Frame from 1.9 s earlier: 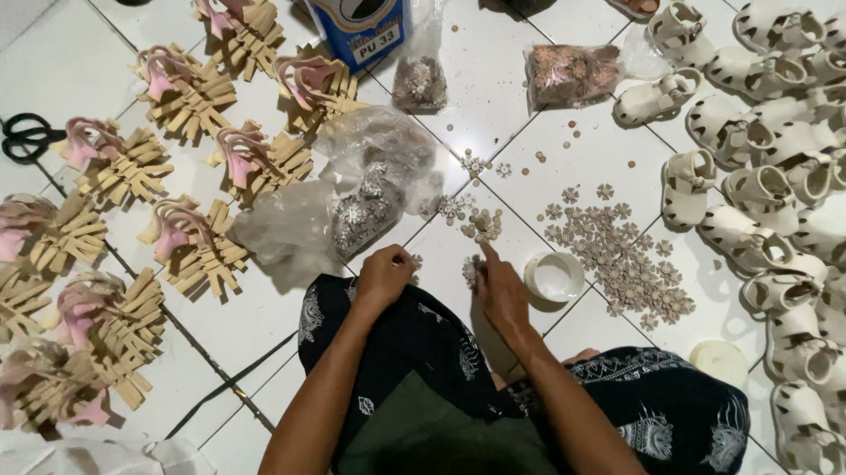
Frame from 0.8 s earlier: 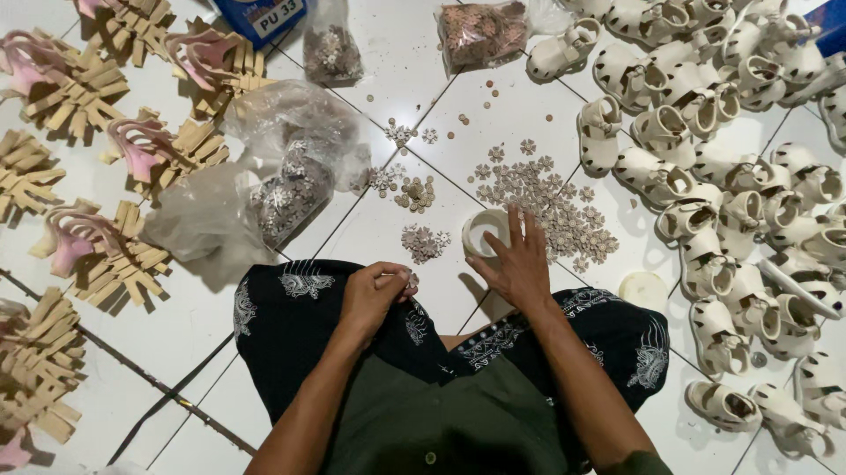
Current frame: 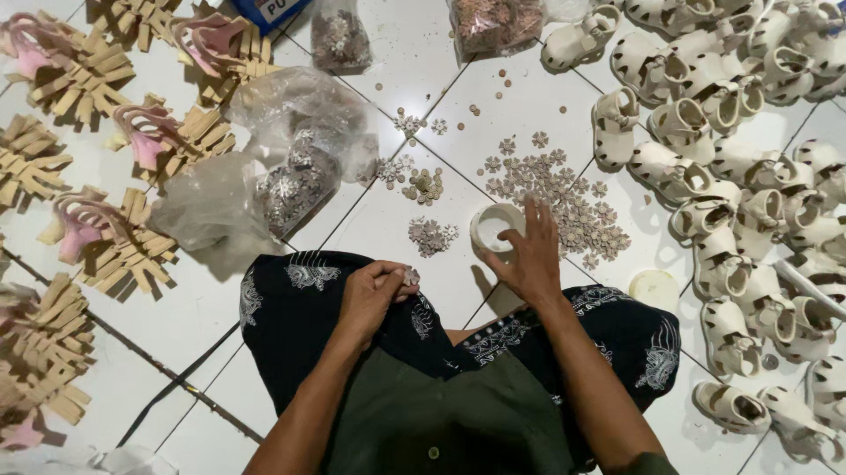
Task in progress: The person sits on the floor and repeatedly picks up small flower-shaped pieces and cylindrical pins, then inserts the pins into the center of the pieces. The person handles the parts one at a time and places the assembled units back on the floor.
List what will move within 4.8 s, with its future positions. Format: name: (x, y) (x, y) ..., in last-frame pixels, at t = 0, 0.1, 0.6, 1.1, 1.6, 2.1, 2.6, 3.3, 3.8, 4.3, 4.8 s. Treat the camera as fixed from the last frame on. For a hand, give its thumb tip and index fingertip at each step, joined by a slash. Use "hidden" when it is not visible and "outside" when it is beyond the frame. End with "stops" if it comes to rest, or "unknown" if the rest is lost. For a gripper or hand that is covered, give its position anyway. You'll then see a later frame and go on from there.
small pinkish flower-shaped piece: (411, 277) (412, 274) (421, 274) (428, 274) (428, 278) (421, 283) (429, 278) (430, 278) (423, 287) (405, 287) (401, 280)
left hand: (403, 271)/(410, 271) (403, 269)/(412, 269) (415, 268)/(422, 267) (419, 271)/(427, 270) (419, 271)/(429, 271) (411, 276)/(421, 278) (418, 272)/(426, 274) (422, 275)/(431, 273) (412, 281)/(422, 281) (394, 282)/(405, 283) (389, 276)/(399, 278)
right hand: (482, 254)/(502, 244) (487, 253)/(505, 251) (441, 299)/(428, 274) (439, 299)/(425, 272) (459, 296)/(453, 278) (477, 253)/(497, 235) (470, 286)/(464, 277) (440, 302)/(428, 273) (467, 283)/(469, 257) (446, 181)/(442, 152) (457, 188)/(467, 165)

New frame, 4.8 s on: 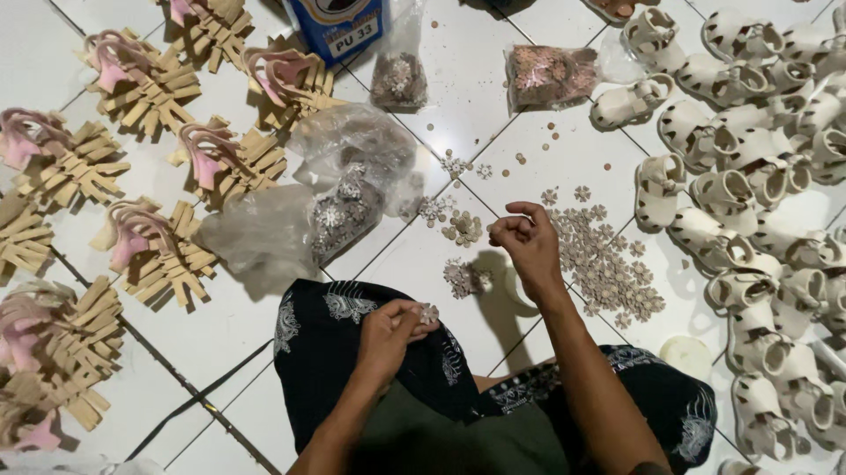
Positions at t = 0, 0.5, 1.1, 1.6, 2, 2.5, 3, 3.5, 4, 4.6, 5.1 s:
small pinkish flower-shaped piece: (428, 314) (447, 313) (458, 316) (464, 325) (468, 325) (470, 335) (470, 341) (460, 335) (476, 342) (475, 356) (475, 346)
small round beige center pin: (496, 230) (510, 290) (495, 322) (472, 328) (488, 327) (476, 331) (473, 339) hidden hidden hidden hidden
left hand: (417, 309)/(426, 311) (437, 308)/(447, 308) (447, 310)/(456, 309) (455, 315)/(462, 314) (457, 320)/(466, 319) (460, 331)/(467, 332) (464, 337)/(469, 336) (448, 319)/(469, 334) (475, 346)/(473, 341) (471, 352)/(472, 354) (473, 347)/(472, 347)
right hand: (495, 230)/(506, 209) (519, 294)/(528, 266) (503, 324)/(517, 294) (476, 332)/(495, 304) (488, 329)/(500, 309) (483, 330)/(495, 300) (482, 336)/(493, 306) (472, 338)/(484, 305) (487, 340)/(500, 306) (485, 351)/(491, 322) (486, 345)/(496, 315)

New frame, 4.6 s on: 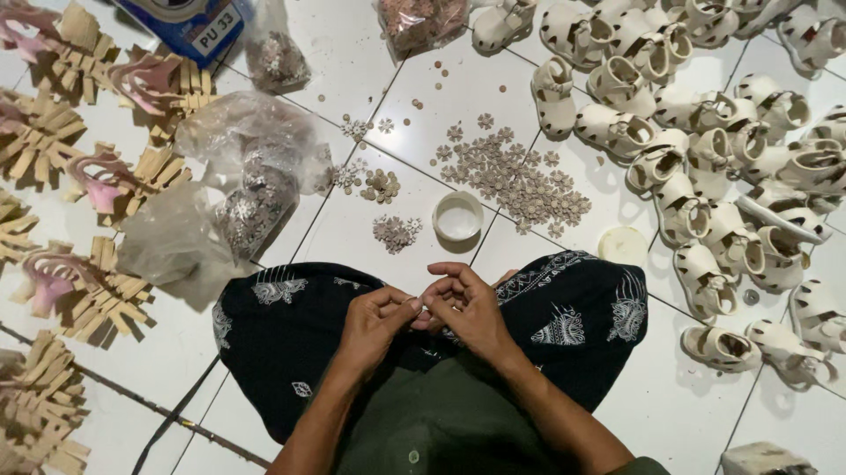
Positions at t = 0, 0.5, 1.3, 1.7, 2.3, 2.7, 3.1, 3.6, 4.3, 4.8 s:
small pinkish flower-shaped piece: (422, 306) (420, 296) (512, 164) hidden hidden hidden hidden hidden hidden hidden
left hand: (416, 303)/(420, 305) (418, 298)/(420, 299) (385, 294)/(392, 293) (376, 276)/(384, 295) (369, 280)/(376, 282) (375, 277)/(388, 279) (366, 272)/(381, 281) (407, 261)/(406, 245) (384, 256)/(406, 265) (410, 269)/(414, 259)
right hand: (429, 297)/(430, 270) (429, 292)/(433, 262) (503, 166)/(514, 152) (504, 185)/(517, 165) (408, 233)/(405, 206) (400, 228)/(396, 205) (398, 230)/(391, 209) (423, 247)/(420, 222) (417, 261)/(415, 231) (441, 249)/(441, 226)

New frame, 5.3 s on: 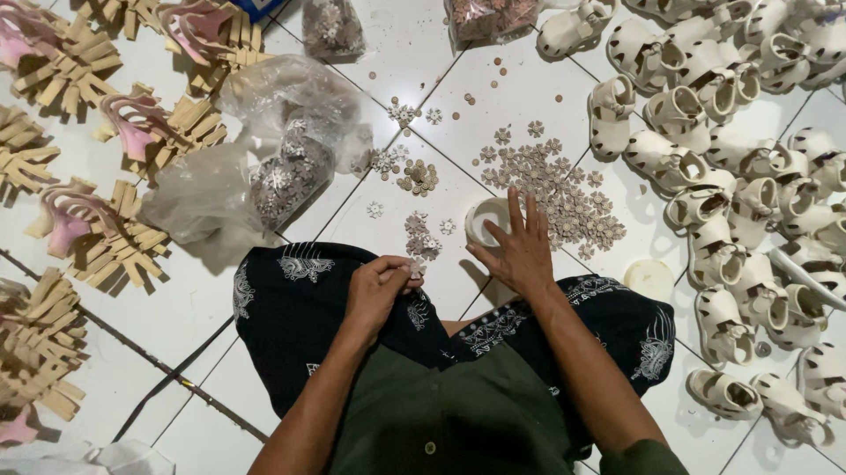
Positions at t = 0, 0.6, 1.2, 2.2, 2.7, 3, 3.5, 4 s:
small pinkish flower-shaped piece: (416, 269) (422, 264) (428, 262) (435, 271) (423, 264) (418, 264) (414, 269) (403, 267)
left hand: (408, 268)/(414, 263) (413, 265)/(420, 259) (421, 265)/(430, 256) (425, 269)/(433, 263) (412, 265)/(419, 259) (411, 264)/(414, 257) (405, 268)/(413, 262) (392, 272)/(400, 266)
right hand: (469, 248)/(486, 226) (484, 249)/(492, 248) (444, 287)/(432, 263) (472, 285)/(468, 267) (459, 270)/(451, 249) (436, 286)/(419, 260) (472, 241)/(472, 215) (461, 157)/(469, 135)

